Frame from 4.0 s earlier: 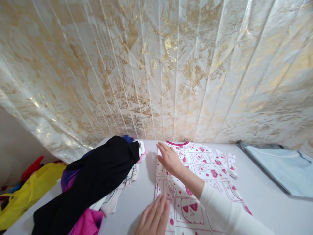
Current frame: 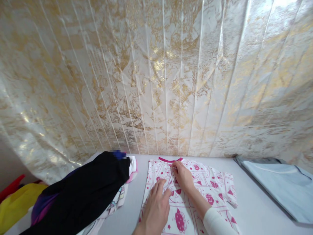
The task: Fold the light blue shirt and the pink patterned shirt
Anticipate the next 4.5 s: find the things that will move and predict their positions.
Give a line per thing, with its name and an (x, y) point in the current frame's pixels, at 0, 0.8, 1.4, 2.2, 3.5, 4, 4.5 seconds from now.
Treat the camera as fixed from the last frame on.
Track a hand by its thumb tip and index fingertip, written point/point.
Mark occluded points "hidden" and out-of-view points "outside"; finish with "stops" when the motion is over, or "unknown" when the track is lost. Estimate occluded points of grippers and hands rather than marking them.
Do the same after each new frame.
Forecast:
white shirt with pink pattern: (185, 206) (184, 207) (183, 206) (187, 209) (176, 223) outside outside
left hand: (163, 200)/(172, 195) (152, 193)/(156, 176) (161, 174)/(158, 163) (187, 191)/(186, 178) (180, 182)/(184, 180) (184, 185)/(188, 182) (183, 194)/(191, 184)
right hand: (174, 168)/(172, 169) (176, 168)/(173, 168) (176, 167)/(173, 168) (221, 175)/(223, 175) unknown

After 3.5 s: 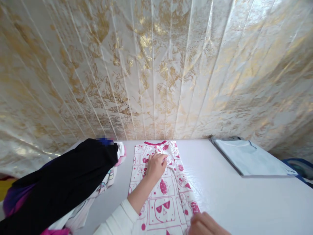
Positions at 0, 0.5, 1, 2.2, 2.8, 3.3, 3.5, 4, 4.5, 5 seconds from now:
white shirt with pink pattern: (161, 189) (163, 201) (163, 202) (162, 193) (161, 192) (161, 191) (161, 190) (157, 186) stops
left hand: (165, 160)/(169, 157) (168, 161)/(172, 159) (167, 168)/(174, 160) (163, 172)/(164, 165) (156, 163)/(156, 151) (153, 164)/(154, 150) (152, 168)/(162, 159) (148, 160)/(154, 158) (145, 155)/(150, 155) (167, 168)/(166, 157)

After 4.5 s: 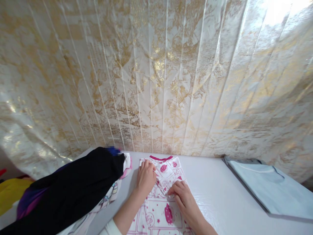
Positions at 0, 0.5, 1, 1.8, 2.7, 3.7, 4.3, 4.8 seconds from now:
left hand: (151, 170)/(157, 170) (174, 188)/(174, 174) (176, 194)/(181, 193) (190, 217)/(184, 189) (187, 217)/(183, 188) (154, 179)/(166, 173) (156, 175)/(161, 178) (155, 175)/(160, 178)
right hand: (177, 195)/(169, 198) (181, 192)/(177, 179) (185, 191)/(178, 178) (184, 174)/(174, 164) (176, 158)/(173, 159) (180, 195)/(168, 183) (170, 195)/(169, 192) (171, 192)/(169, 191)

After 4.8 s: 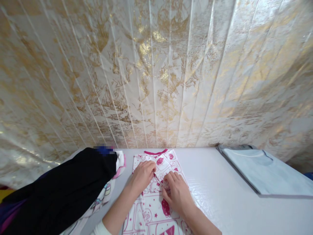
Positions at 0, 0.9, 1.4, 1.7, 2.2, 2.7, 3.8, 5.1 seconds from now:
left hand: (150, 171)/(155, 173) (149, 171)/(155, 174) (149, 171)/(155, 175) (151, 171)/(156, 173) (152, 175)/(157, 177) (155, 177)/(160, 179) (154, 178)/(158, 180) (150, 165)/(151, 165)
right hand: (167, 186)/(165, 185) (169, 184)/(167, 188) (169, 186)/(166, 189) (167, 186)/(166, 187) (168, 186)/(166, 188) (166, 185)/(165, 185) (168, 184)/(165, 186) (166, 168)/(157, 159)

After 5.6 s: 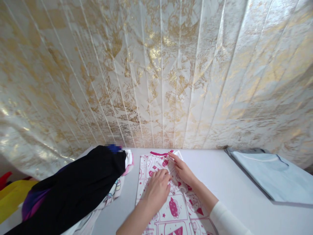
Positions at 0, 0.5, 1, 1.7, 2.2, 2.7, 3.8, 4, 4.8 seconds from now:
white shirt with pink pattern: (168, 203) (167, 202) (168, 203) (168, 208) (168, 207) (168, 205) (166, 199) stops
left hand: (167, 182)/(171, 181) (180, 186)/(181, 180) (176, 184)/(179, 184) (191, 216)/(188, 189) (185, 211)/(181, 185) (162, 180)/(166, 182) (139, 173)/(148, 172) (146, 184)/(151, 187) (158, 167)/(155, 160)
right hand: (175, 166)/(167, 155) (178, 168)/(172, 161) (185, 187)/(177, 181) (200, 217)/(187, 196) (189, 192)/(181, 186) (189, 188)/(186, 191) (191, 190)/(186, 194) (191, 189)/(185, 193) (175, 176)/(175, 180)

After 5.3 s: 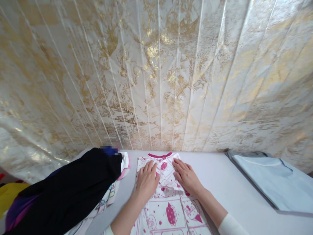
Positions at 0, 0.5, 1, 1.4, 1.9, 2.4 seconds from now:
left hand: (158, 174)/(158, 164) (176, 190)/(184, 187) (182, 189)/(183, 190) (175, 187)/(181, 187) (165, 181)/(175, 180) (161, 161)/(161, 160)
right hand: (177, 171)/(173, 163) (188, 183)/(177, 169) (188, 190)/(185, 189) (188, 190)/(184, 186) (182, 182)/(181, 180) (182, 183)/(181, 183)

